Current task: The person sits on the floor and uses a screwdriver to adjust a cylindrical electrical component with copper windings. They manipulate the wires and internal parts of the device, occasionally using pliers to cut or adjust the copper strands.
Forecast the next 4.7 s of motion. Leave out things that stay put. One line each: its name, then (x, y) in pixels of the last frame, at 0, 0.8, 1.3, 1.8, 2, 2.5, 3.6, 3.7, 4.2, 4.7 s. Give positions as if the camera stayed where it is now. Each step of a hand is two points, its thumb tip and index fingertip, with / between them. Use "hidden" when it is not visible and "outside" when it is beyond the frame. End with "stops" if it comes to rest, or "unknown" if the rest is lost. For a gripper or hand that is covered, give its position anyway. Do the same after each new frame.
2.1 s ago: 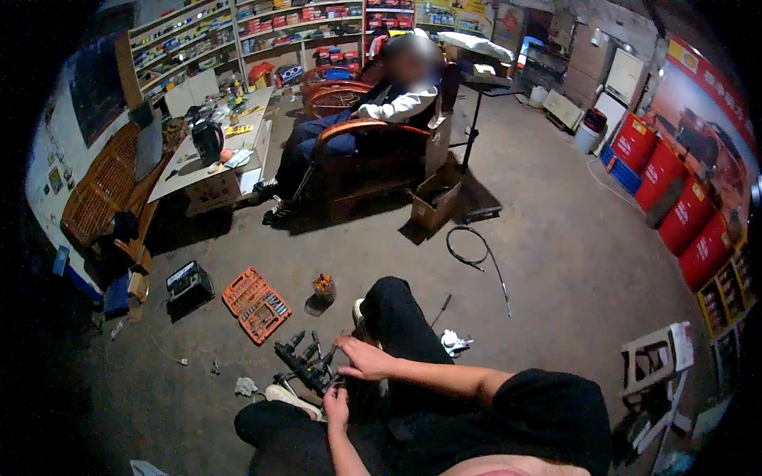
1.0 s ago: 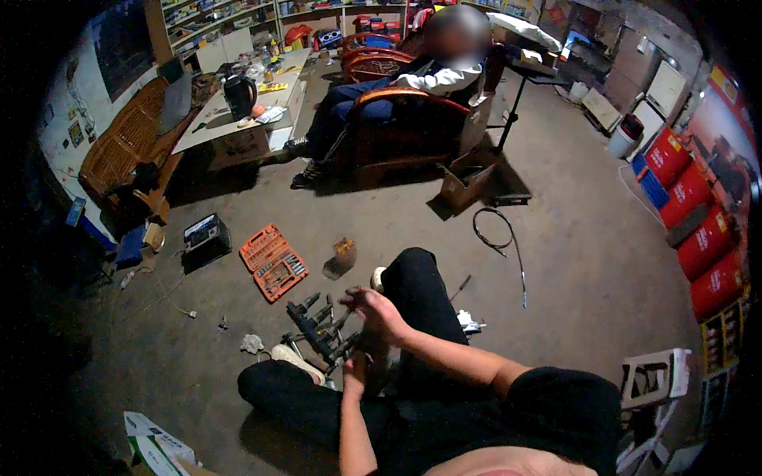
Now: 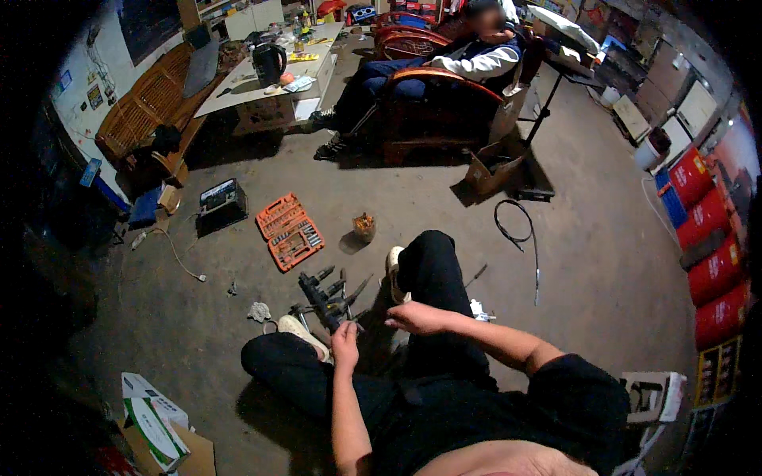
motor armature with metal shaft: (352, 321) (360, 329) (363, 321) (342, 316) (341, 319) (331, 330) (334, 341) (335, 337) (335, 335) (344, 326)
bundle of copper wire: hidden hidden hidden (395, 269) (402, 275) (415, 301) (401, 379) (385, 380) (397, 317) (357, 312)
left hand: (353, 324)/(358, 328) (365, 331)/(370, 331) (372, 332)/(360, 315) (351, 319)/(353, 309) (339, 322)/(348, 306) (316, 333)/(325, 314) (322, 347)/(324, 319) (330, 345)/(327, 316) (326, 336)/(332, 321) (357, 338)/(348, 320)
right hand: (390, 325)/(395, 321) (379, 339)/(381, 333) (368, 298)/(369, 310) (406, 259)/(399, 267) (413, 263)/(407, 277) (429, 287)/(409, 304) (421, 389)/(423, 380) (407, 405)/(412, 393) (408, 318)/(394, 327) (362, 321)/(359, 309)

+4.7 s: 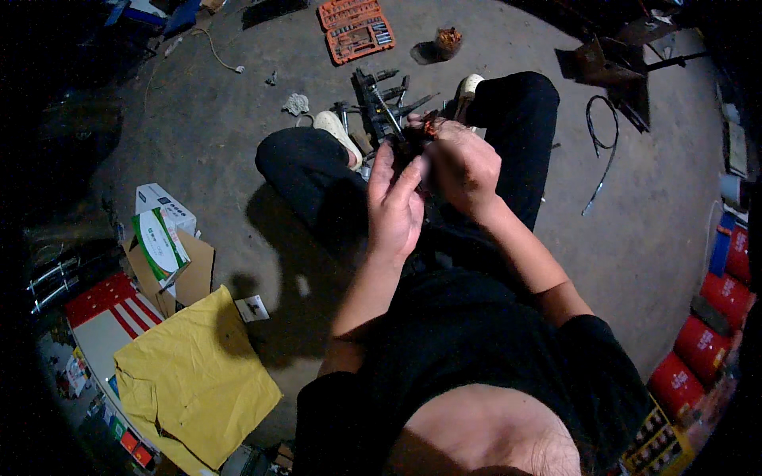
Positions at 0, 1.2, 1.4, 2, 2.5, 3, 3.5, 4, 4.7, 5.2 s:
motor armature with metal shaft: (402, 138) (420, 185) (412, 182) (401, 142) (333, 88) (342, 57) (344, 65) (351, 61) (389, 82) (404, 88)
bundle of copper wire: (430, 126) hidden hidden hidden hidden (352, 43) (355, 44) (362, 27) (412, 44) (428, 50)
pliers with green and yellow handles: hidden hidden hidden hidden hidden hidden (441, 140) (438, 98) (458, 132) (475, 137)
left hand: (416, 160)/(410, 132) (420, 199)/(422, 177) (414, 200)/(421, 184) (406, 143)/(409, 135) (324, 82)/(332, 79) (338, 55)/(351, 50) (329, 59)/(352, 52) (334, 52)/(359, 42) (386, 59)/(413, 62) (406, 63)/(428, 71)
right hand: (432, 141)/(434, 123) (431, 168)/(420, 168) (429, 167)/(416, 171) (418, 121)/(428, 123) (420, 170)/(436, 173) (411, 166)/(425, 169) (430, 145)/(435, 155) (444, 137)/(448, 136) (482, 173)/(485, 174) (506, 173)/(497, 183)

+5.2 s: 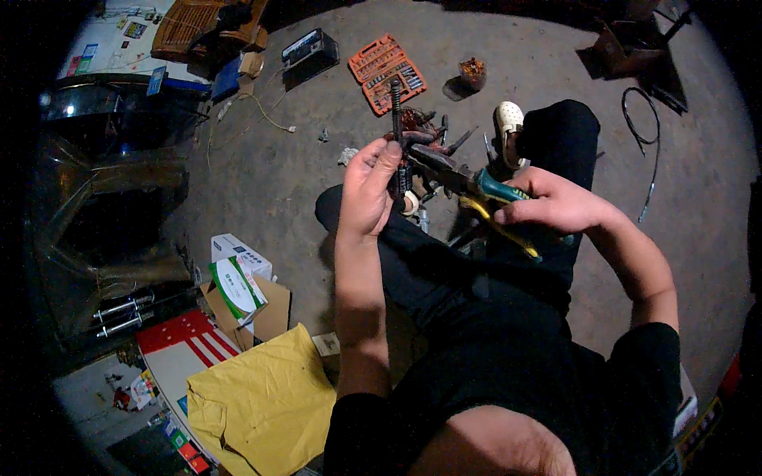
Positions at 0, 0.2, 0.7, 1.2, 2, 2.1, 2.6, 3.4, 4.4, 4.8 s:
motor armature with metal shaft: (401, 161) (399, 163) (399, 159) (397, 160) (396, 157) (395, 160) (397, 168) (384, 153) (371, 146) (351, 152)
bundle of copper wire: (413, 120) (412, 120) (413, 119) (413, 124) (411, 122) (410, 124) (408, 128) (395, 129) (367, 122) (366, 132)
pliers with green and yellow handles: (473, 188) (471, 190) (471, 188) (468, 187) (466, 191) (465, 196) (467, 204) (457, 205) (432, 195) (428, 215)
left hand: (394, 141)/(421, 137) (396, 143)/(421, 138) (389, 141)/(414, 134) (387, 140)/(416, 136) (388, 142)/(411, 137) (385, 145)/(409, 139) (388, 151)/(415, 142) (387, 153)/(402, 140) (383, 150)/(382, 133) (355, 155)/(367, 139)
right hand: (502, 218)/(503, 225) (498, 220)/(502, 228) (492, 218)/(488, 236) (496, 218)/(489, 229) (483, 218)/(495, 233) (482, 227)/(504, 232) (486, 234)/(476, 239) (478, 236)/(462, 244) (442, 234)/(468, 243) (434, 250)/(454, 252)

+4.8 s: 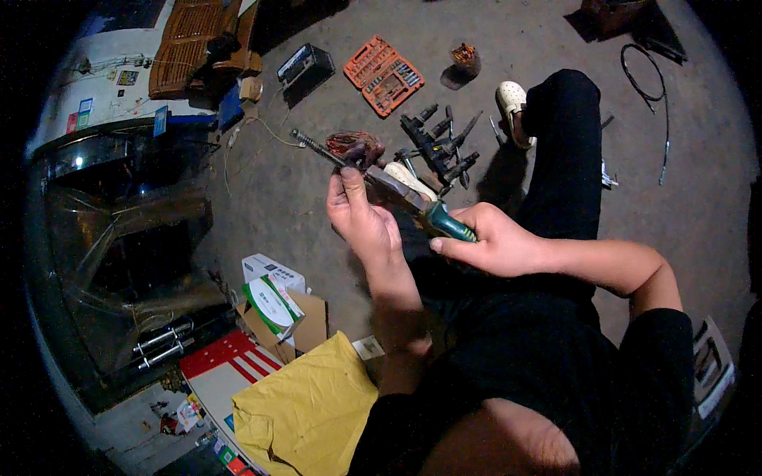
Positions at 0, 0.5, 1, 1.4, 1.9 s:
motor armature with metal shaft: (343, 165) (370, 164) (387, 149) (375, 122) (371, 134)
bundle of copper wire: (354, 144) (375, 141) (396, 126) (383, 98) (374, 114)
pliers with green and yellow handles: (430, 214) (475, 185) (496, 165) (497, 153) hidden
left hand: (347, 168)/(357, 150) (351, 157)/(366, 142) (371, 141)/(390, 129) (360, 118)/(378, 104) (356, 133)/(367, 119)
right hand: (440, 249)/(462, 247) (472, 204)/(486, 214) (486, 178)/(498, 174) (493, 172)/(498, 157) (511, 167)/(517, 163)

